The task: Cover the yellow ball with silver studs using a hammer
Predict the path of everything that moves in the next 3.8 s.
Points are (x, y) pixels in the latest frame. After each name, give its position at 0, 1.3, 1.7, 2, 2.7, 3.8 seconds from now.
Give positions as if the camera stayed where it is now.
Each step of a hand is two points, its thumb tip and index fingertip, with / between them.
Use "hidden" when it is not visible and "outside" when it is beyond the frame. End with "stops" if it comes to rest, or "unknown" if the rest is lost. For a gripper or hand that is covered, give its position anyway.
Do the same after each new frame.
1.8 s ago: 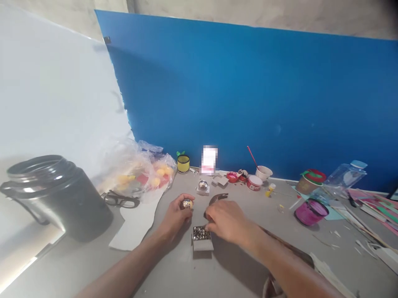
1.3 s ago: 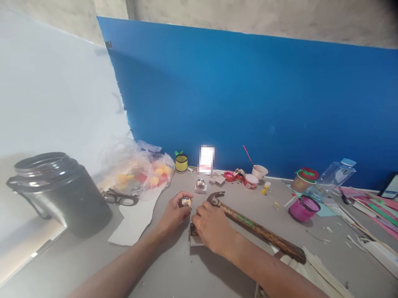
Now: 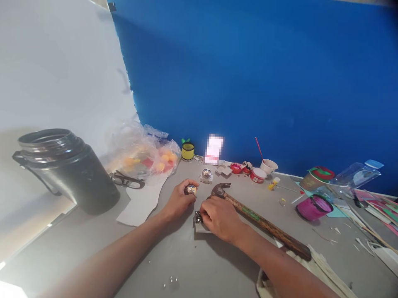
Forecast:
yellow ball with silver studs: (191, 190) (200, 197) stops
left hand: (192, 201)/(198, 188) (207, 206)/(210, 197) stops
right hand: (203, 213)/(203, 216) (206, 200)/(208, 199) stops

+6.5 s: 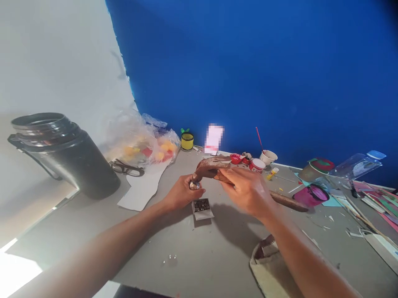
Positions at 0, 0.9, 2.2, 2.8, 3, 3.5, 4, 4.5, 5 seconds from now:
yellow ball with silver studs: (195, 185) (194, 183) (189, 179) (190, 180) (187, 178) (190, 177) stops
claw hammer with wooden handle: (243, 180) (239, 176) (247, 203) stops
small silver stud: hidden hidden hidden hidden hidden hidden (198, 196) (205, 183) (210, 178)
left hand: (202, 191)/(197, 190) (205, 194)/(203, 178) (186, 162)/(194, 177) (192, 170)/(197, 172) (189, 167)/(193, 173) (190, 165)/(196, 173) (189, 167)/(198, 170) (186, 165)/(196, 172) (200, 180)/(199, 174)
right hand: (221, 177)/(216, 175) (224, 178)/(229, 180) (199, 205)/(200, 210) (198, 204)/(200, 206) (198, 202)/(198, 205) (199, 199)/(200, 203) (199, 197)/(198, 201) (207, 181)/(208, 186) (211, 175)/(211, 179)

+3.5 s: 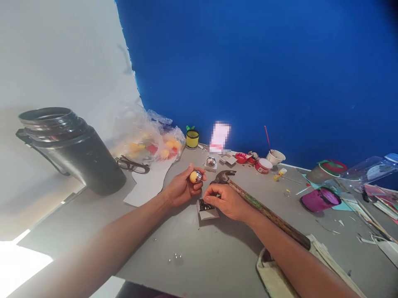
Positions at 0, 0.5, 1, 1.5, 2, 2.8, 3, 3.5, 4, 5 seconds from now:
yellow ball with silver studs: (196, 176) (197, 174) (196, 174) (197, 175) (205, 177) (203, 179) (205, 181) (207, 183) (205, 185) (204, 186)
small silver stud: hidden (205, 196) (212, 183) (217, 178) (217, 177) (218, 179) (219, 178) (216, 181) (210, 187) (208, 188)
left hand: (196, 164)/(203, 173) (195, 166)/(204, 170) (192, 164)/(202, 171) (206, 180)/(205, 173) (211, 181)/(211, 178) (211, 188)/(212, 177) (213, 188)/(212, 179) (212, 191)/(214, 182) (210, 192)/(211, 184) (204, 193)/(206, 189)
right hand: (205, 199)/(206, 203) (206, 197)/(204, 201) (214, 181)/(215, 186) (218, 175)/(217, 179) (218, 179)/(218, 179) (220, 180)/(219, 179) (221, 179)/(221, 179) (219, 181)/(218, 182) (211, 187)/(211, 187) (206, 188)/(210, 189)

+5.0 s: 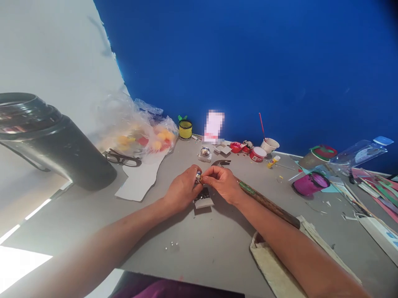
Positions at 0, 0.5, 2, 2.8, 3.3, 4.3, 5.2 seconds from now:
yellow ball with silver studs: (198, 176) (198, 177) (191, 168) (188, 167) (190, 167) (191, 169) (194, 172)
claw hammer with wooden handle: (252, 193) (252, 193) (236, 163) (245, 184) (252, 200) stops
left hand: (198, 183)/(200, 179) (197, 184)/(199, 181) (197, 177)/(197, 171) (194, 173)/(194, 167) (195, 175)/(195, 168) (196, 177)/(196, 169) (205, 179)/(201, 171)
right hand: (200, 179)/(204, 179) (202, 179)/(203, 180) (221, 167)/(228, 171) unknown

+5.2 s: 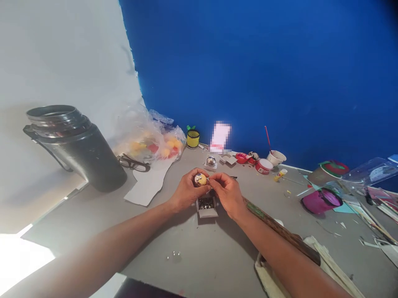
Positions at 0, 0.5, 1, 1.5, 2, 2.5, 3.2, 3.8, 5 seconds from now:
claw hammer with wooden handle: (259, 214) (259, 214) (259, 214) (259, 214) (259, 214) (259, 214) (259, 214) (256, 204) (249, 174)
small silver stud: (208, 180) (208, 183) (211, 185) (207, 186) (207, 186) (207, 188) (205, 188) hidden hidden
left hand: (211, 187)/(207, 179) (209, 186)/(206, 179) (208, 187)/(206, 178) (205, 189)/(204, 185) (207, 190)/(204, 186) (207, 190)/(204, 186) (202, 192)/(203, 187) (209, 189)/(205, 182) (205, 186)/(205, 181)
right hand: (209, 180)/(209, 182) (208, 183)/(208, 186) (211, 180)/(212, 184) (207, 187)/(207, 187) (207, 187)/(209, 188) (206, 189)/(208, 189) (204, 189)/(215, 185) (227, 189)/(232, 184) (233, 178)/(233, 182)

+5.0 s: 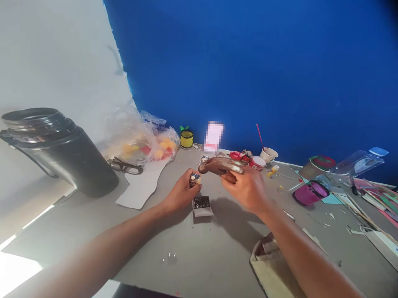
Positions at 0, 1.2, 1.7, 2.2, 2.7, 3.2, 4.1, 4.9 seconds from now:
yellow ball with silver studs: (195, 179) (196, 180) (196, 176) (198, 179) (200, 176) (201, 176) (200, 172) (189, 170)
claw hammer with wooden handle: (239, 172) (243, 178) (248, 194) (248, 200) (253, 203) stops
left hand: (198, 186)/(199, 181) (205, 188)/(202, 179) (195, 175)/(203, 176) (204, 186)/(203, 174) (200, 175)/(207, 170) (205, 183)/(207, 170) (204, 177)/(206, 165) (185, 164)/(195, 167)
right hand: (226, 177)/(226, 181) (229, 180)/(235, 183) (226, 185)/(229, 184) (221, 181)/(221, 180) (195, 209)/(196, 205) (199, 205)/(201, 208) (193, 208)/(199, 208) (199, 202)/(202, 204)

